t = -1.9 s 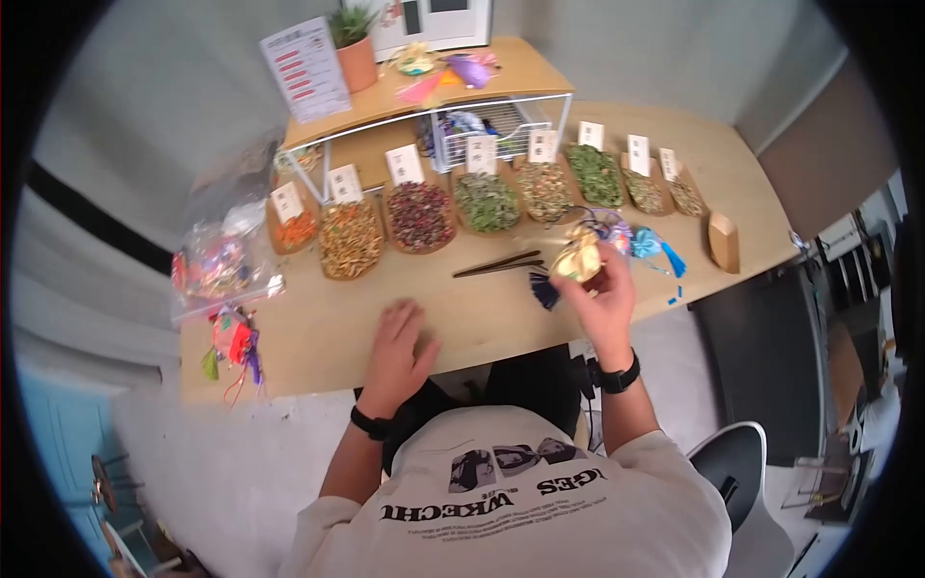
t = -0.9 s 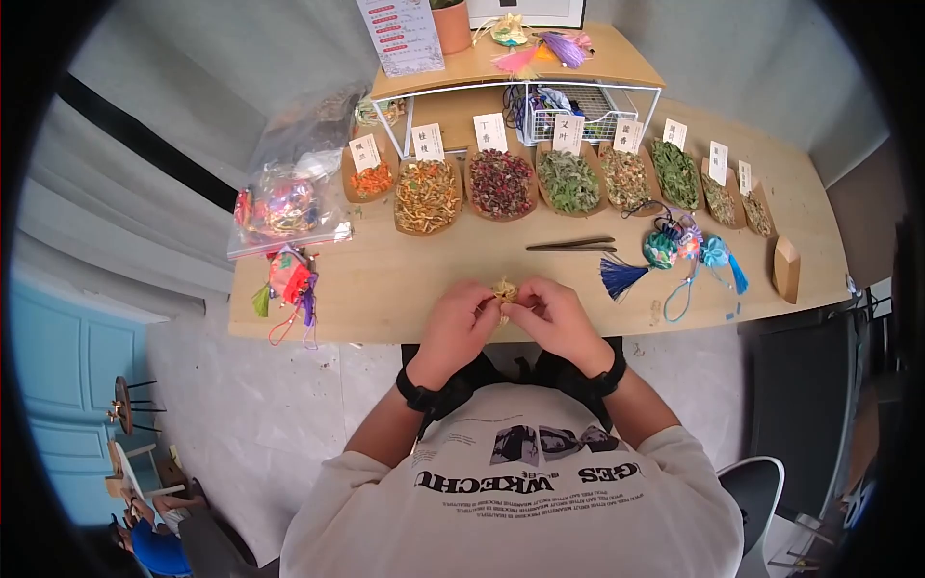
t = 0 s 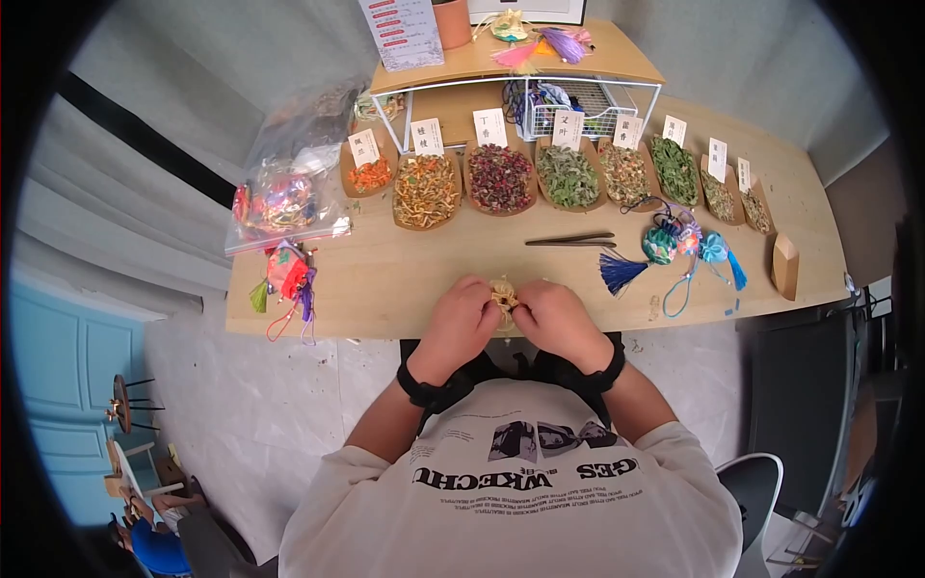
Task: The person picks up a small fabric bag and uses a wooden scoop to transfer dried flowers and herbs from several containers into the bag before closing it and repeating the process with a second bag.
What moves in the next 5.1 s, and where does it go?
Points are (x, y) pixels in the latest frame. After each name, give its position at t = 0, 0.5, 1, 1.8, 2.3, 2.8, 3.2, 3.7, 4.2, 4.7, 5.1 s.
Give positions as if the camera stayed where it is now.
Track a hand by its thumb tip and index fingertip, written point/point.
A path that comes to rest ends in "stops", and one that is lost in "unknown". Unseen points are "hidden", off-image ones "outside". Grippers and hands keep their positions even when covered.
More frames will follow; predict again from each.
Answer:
left hand: (492, 306)/(490, 302) (487, 306)/(480, 305) (493, 305)/(482, 310) (492, 311)/(478, 315) (494, 310)/(479, 315) (497, 311)/(480, 316) (493, 311)/(477, 314) (494, 298)/(494, 284) (478, 286)/(482, 275) (492, 295)/(490, 278) (490, 302)/(493, 283)
right hand: (519, 308)/(526, 309) (520, 307)/(528, 312) (521, 299)/(534, 302) (523, 303)/(533, 301) (527, 307)/(537, 307) (524, 305)/(535, 305) (534, 307)/(545, 306) (515, 305)/(532, 303) (509, 342)/(523, 338) (517, 305)/(534, 309) (530, 301)/(538, 299)

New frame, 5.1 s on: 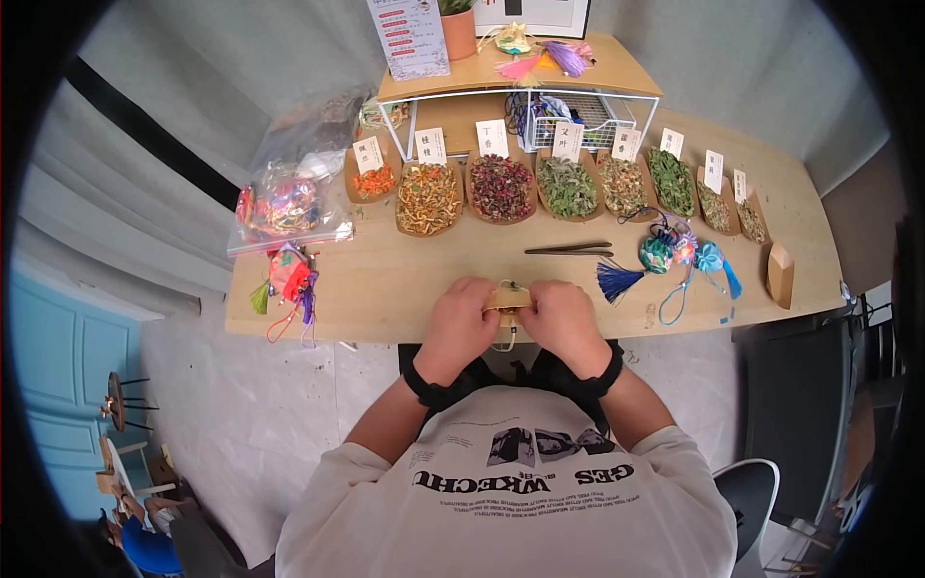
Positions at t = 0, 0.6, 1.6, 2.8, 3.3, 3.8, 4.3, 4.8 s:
pale gold drawstring pouch: (507, 301) (512, 300) (485, 290) (418, 189) (431, 182) stops
left hand: (490, 307)/(493, 288) (507, 327)/(494, 275) (511, 318)/(480, 255) (403, 205)/(401, 183) (405, 190)/(408, 177) (401, 181)/(409, 167) (402, 173)/(410, 162) (397, 172)/(403, 165)
right hand: (529, 307)/(537, 305) (534, 284)/(536, 281) (503, 285)/(505, 290) (579, 282)/(578, 289) unknown

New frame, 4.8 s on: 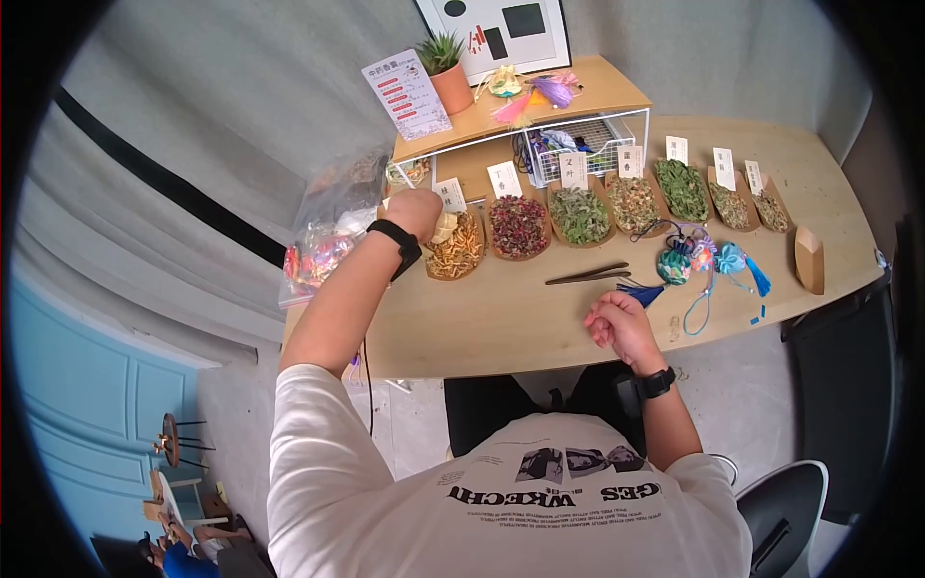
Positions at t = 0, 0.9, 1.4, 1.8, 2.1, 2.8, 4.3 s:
pale gold drawstring pouch: (445, 227) (409, 288) (476, 313) (498, 322) (495, 320) (496, 323) (385, 314)
dark wooden tongs: (588, 275) (588, 275) (588, 275) (575, 288) (564, 273) (515, 309) (594, 308)
left hand: (418, 224)/(423, 217) (434, 302)/(411, 268) (493, 327)/(476, 298) (509, 337)/(497, 306) (509, 338)/(495, 304) (502, 336)/(500, 298) (399, 329)/(387, 322)
right hand: (599, 305)/(596, 310) (596, 304)/(594, 307) (587, 302)/(584, 302) (576, 292)/(573, 285) (562, 279)/(562, 267) (510, 315)/(509, 302) (610, 293)/(611, 288)

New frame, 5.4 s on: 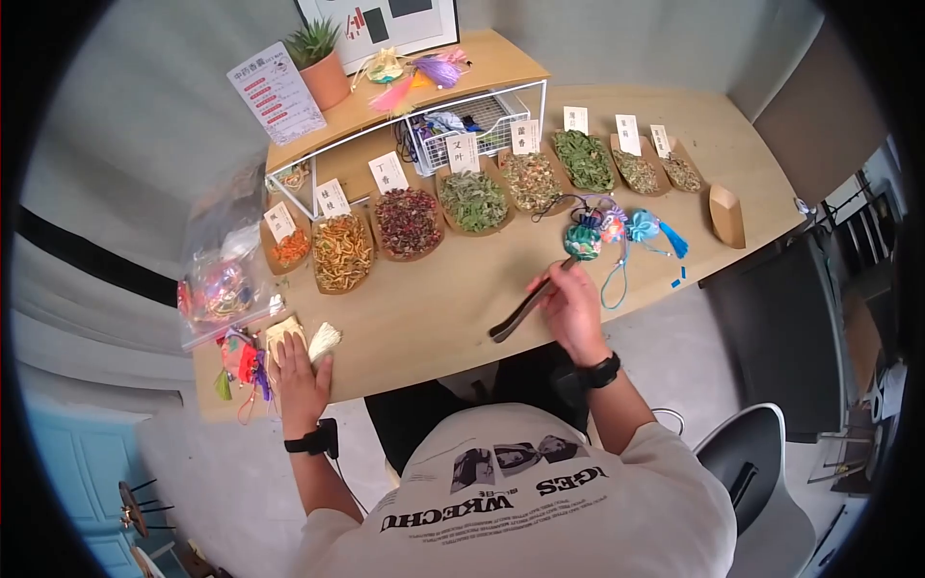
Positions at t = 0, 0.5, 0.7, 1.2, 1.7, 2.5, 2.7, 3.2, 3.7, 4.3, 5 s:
teal pouch with navy tassel: (582, 240) (580, 237) (575, 242) (428, 339) (435, 346) (430, 335) (428, 339) (428, 339) (427, 336) (432, 334) (436, 332)
dark wooden tongs: (532, 301) (595, 235) (593, 239) (538, 279) (460, 333) (454, 325) (451, 330) (445, 332) (448, 330) (452, 331) (453, 319)
left hand: (326, 360)/(292, 336) (342, 356)/(322, 334) (352, 362)/(339, 344) (435, 348)/(425, 322) (449, 357)/(432, 324) (426, 350)/(418, 358) (423, 350)/(417, 354) (416, 349)/(410, 358) (416, 350)/(409, 357) (415, 348)/(409, 346) (419, 347)/(409, 353)
right hand: (555, 268)/(550, 272) (580, 244)/(596, 243) (575, 254)/(589, 253) (463, 355)/(461, 348) (445, 344)/(447, 333) (449, 336)/(451, 333) (448, 338)/(451, 332) (444, 340)/(451, 337) (450, 340)/(459, 334) (450, 339)/(460, 336) (458, 328)/(457, 317)

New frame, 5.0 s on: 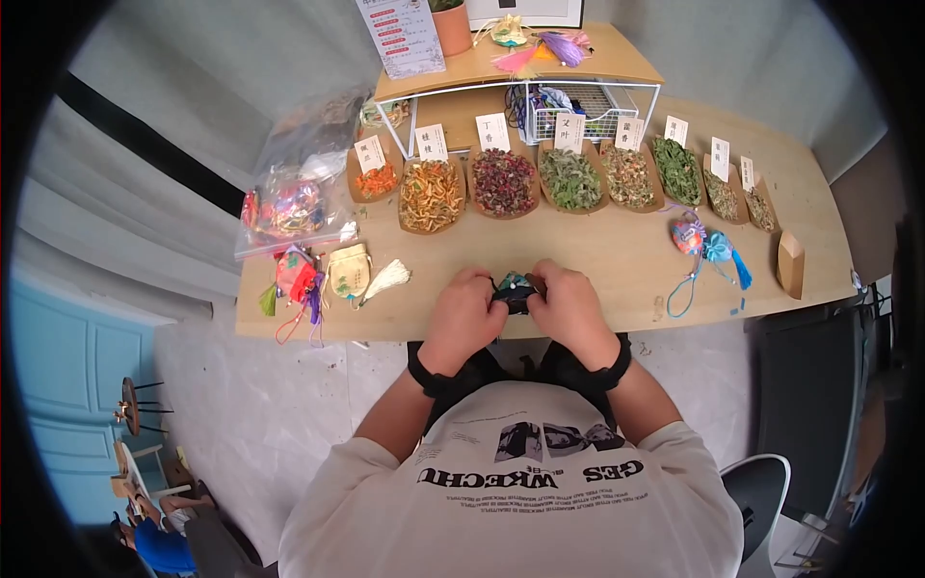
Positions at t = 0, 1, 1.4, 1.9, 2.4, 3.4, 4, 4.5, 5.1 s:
teal pouch with navy tassel: (515, 292) (511, 298) (514, 302) (511, 301) (513, 297) (468, 266) (456, 272) (396, 248) (418, 202)
dark wooden tongs: (536, 283) (580, 272) (536, 284) (529, 288) (538, 282) (517, 298) (507, 283) (553, 277) (594, 295)
left hand: (495, 303)/(483, 306) (490, 296)/(496, 273) (499, 300)/(501, 285) (496, 299)/(493, 290) (502, 309)/(499, 268) (496, 298)/(494, 265) (484, 296)/(450, 254) (425, 268)/(401, 235) (409, 221)/(402, 197)
right hand: (538, 293)/(540, 282) (577, 266)/(591, 246) (534, 299)/(537, 279) (537, 304)/(541, 295) (534, 296)/(536, 283) (496, 302)/(495, 298) (483, 287)/(480, 277) (522, 283)/(515, 281) (582, 267)/(569, 273)

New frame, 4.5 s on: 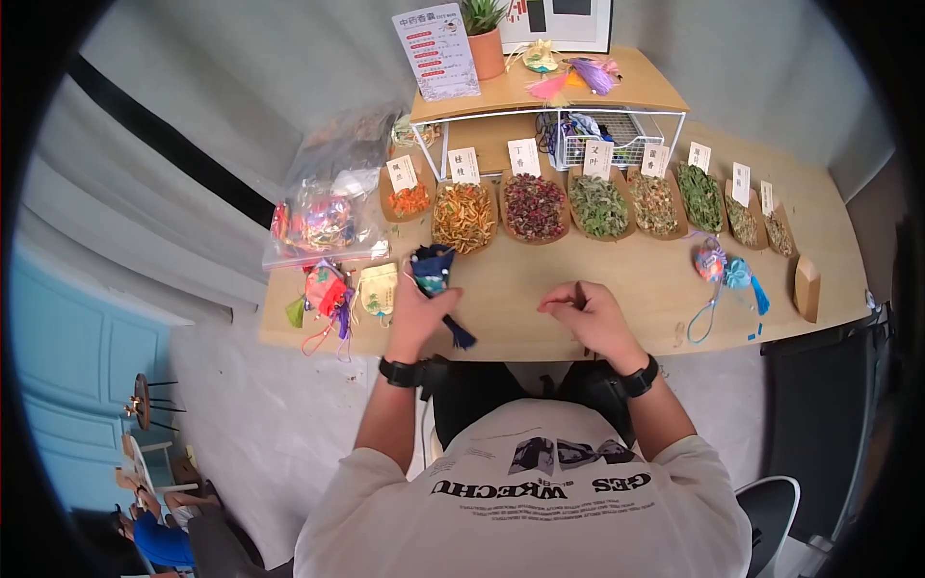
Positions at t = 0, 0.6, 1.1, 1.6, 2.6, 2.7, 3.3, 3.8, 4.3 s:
teal pouch with navy tassel: (431, 270) (452, 225) (465, 208) (462, 198) (458, 190) (459, 187) (456, 191) (450, 195) (452, 201)
dark wooden tongs: (582, 303) (619, 321) stops
left hand: (459, 290)/(435, 257) (442, 243)/(436, 219) (466, 228)/(443, 208) (479, 204)/(440, 189) (475, 171)/(433, 180) (474, 169)/(433, 178) (468, 174)/(436, 174) (462, 179)/(435, 179) (463, 189)/(436, 185)
right hand: (552, 309)/(546, 307) (609, 294)/(596, 300) stops

